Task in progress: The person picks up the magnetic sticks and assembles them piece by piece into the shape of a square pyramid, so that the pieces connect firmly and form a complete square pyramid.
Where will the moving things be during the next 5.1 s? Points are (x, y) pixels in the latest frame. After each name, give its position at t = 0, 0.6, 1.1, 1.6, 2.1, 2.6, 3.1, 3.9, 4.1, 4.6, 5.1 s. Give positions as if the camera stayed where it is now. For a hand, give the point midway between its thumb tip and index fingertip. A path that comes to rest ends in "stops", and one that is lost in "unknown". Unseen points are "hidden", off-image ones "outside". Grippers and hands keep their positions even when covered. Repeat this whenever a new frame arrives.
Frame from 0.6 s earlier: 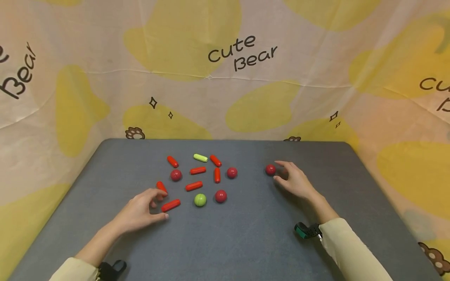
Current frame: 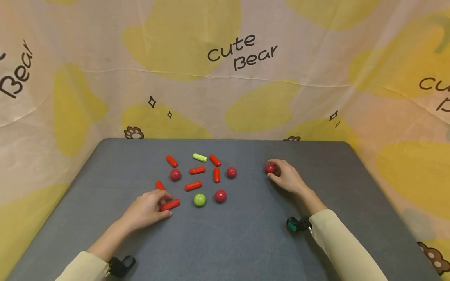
red magnetic ball: (270, 169) (270, 168) (269, 172) (266, 177) (258, 180) (249, 183) (243, 184) (244, 187) (245, 187) (254, 186) (260, 191)
red magnetic stick: (170, 205) (170, 204) (171, 199) (191, 191) (210, 184) (224, 185) (229, 186) (231, 187) (231, 187) (240, 187) (247, 191)
left hand: (168, 207) (168, 207) (169, 202) (188, 193) (207, 187) (222, 187) (225, 188) (226, 189) (227, 190) (221, 191) (222, 195)
right hand: (266, 169) (265, 169) (265, 172) (261, 176) (253, 180) (245, 183) (238, 186) (235, 190) (235, 190) (245, 189) (251, 193)

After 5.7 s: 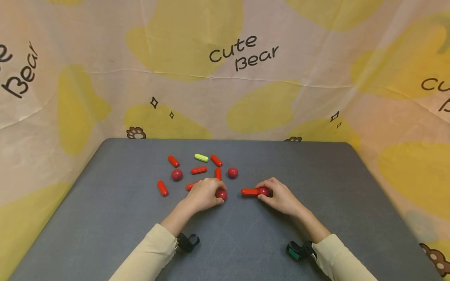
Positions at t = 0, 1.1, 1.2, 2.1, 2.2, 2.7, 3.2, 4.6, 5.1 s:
red magnetic ball: (264, 192) (250, 194) (249, 194) (249, 202) (248, 206) (248, 214) (245, 217) (251, 214) (255, 213)
red magnetic stick: (250, 192) (237, 195) (236, 194) (236, 196) (237, 198) (239, 199) (239, 201) (247, 199) (251, 197)
red magnetic ball: (221, 194) (219, 194) (220, 194) (223, 190) (225, 190) (231, 189) (233, 188) (243, 186) (248, 186)
left hand: (222, 197) (219, 195) (220, 195) (222, 190) (223, 190) (230, 188) (232, 188) (181, 182) (164, 188)
right hand: (254, 194) (241, 195) (240, 195) (240, 198) (239, 199) (235, 202) (235, 202) (244, 199) (248, 198)

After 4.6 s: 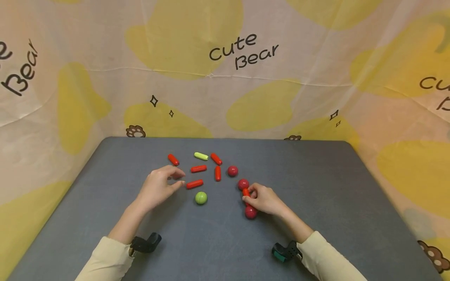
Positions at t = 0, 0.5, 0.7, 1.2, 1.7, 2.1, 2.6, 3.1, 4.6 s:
red magnetic stick: (163, 186) (163, 186) (162, 187) (163, 189) (163, 192) (178, 186) (205, 178) (226, 184) (235, 187)
left hand: (181, 181) (164, 186) (164, 189) (162, 190) (162, 193) (176, 188) (203, 180) (223, 185) (230, 187)
right hand: (243, 197) (247, 196) (248, 197) (248, 197) (248, 197) (247, 197) (245, 198) (245, 198) (244, 186)

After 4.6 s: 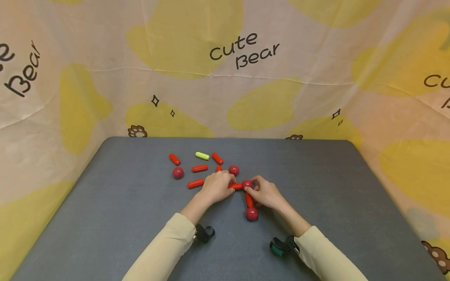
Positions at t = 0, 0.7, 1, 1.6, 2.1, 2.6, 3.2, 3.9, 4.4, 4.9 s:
red magnetic ball: (252, 214) (251, 214) (252, 216) (253, 218) (253, 219) (253, 219) (252, 219) (251, 218) (253, 220) (251, 226)
red magnetic stick: (250, 200) (249, 200) (249, 202) (250, 203) (251, 204) (251, 204) (251, 204) (250, 203) (251, 205) (253, 211)
red magnetic ball: (247, 185) (247, 185) (249, 186) (249, 188) (250, 189) (250, 189) (249, 189) (249, 188) (250, 190) (255, 195)
green magnetic ball: (202, 198) (202, 198) (202, 198) (202, 198) (202, 199) (209, 192) (217, 187) (221, 189) (222, 190) (227, 189)
left hand: (231, 187) (225, 184) (212, 184) (203, 196) (203, 199) (209, 194) (217, 189) (221, 189) (219, 190) (228, 209)
right hand: (245, 186) (244, 186) (245, 187) (246, 189) (245, 190) (246, 190) (245, 190) (245, 189) (246, 191) (252, 197)

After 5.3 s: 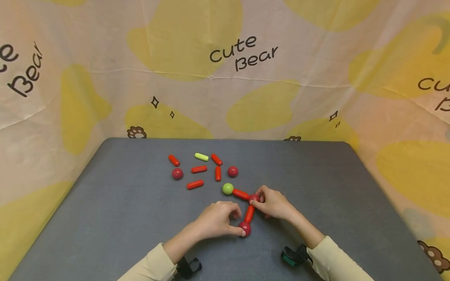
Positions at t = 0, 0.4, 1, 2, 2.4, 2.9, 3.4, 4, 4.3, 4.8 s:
red magnetic ball: (245, 229) (244, 227) (227, 221) (219, 212) (219, 211) (219, 212) stops
red magnetic stick: (250, 214) (249, 212) (241, 213) (234, 212) stops
red magnetic ball: (255, 199) (254, 198) (254, 204) (249, 213) stops
green magnetic ball: (228, 189) (227, 188) (236, 182) (246, 185) stops
left hand: (240, 227) (242, 230) (225, 221) (216, 212) (217, 212) (213, 205) (199, 184) (191, 183) (190, 185) (198, 184)

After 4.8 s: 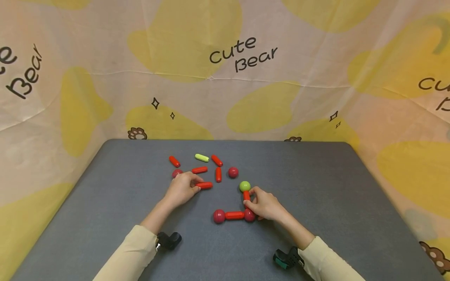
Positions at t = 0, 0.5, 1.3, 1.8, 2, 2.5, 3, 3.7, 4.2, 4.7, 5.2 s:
red magnetic stick: (204, 185) (218, 187) (232, 188) stops
red magnetic ball: (233, 173) (233, 173) (233, 173) (233, 173) (233, 173) (233, 173) (233, 173) (233, 172) (233, 173) (232, 175) (222, 179)
left hand: (198, 185) (213, 187) (226, 188) (226, 188) (226, 188) (226, 188) (226, 181) (233, 171) (233, 173) (233, 173) (222, 178)
right hand: (244, 200) (244, 200) (244, 200) (245, 197) (245, 192) (242, 186) stops

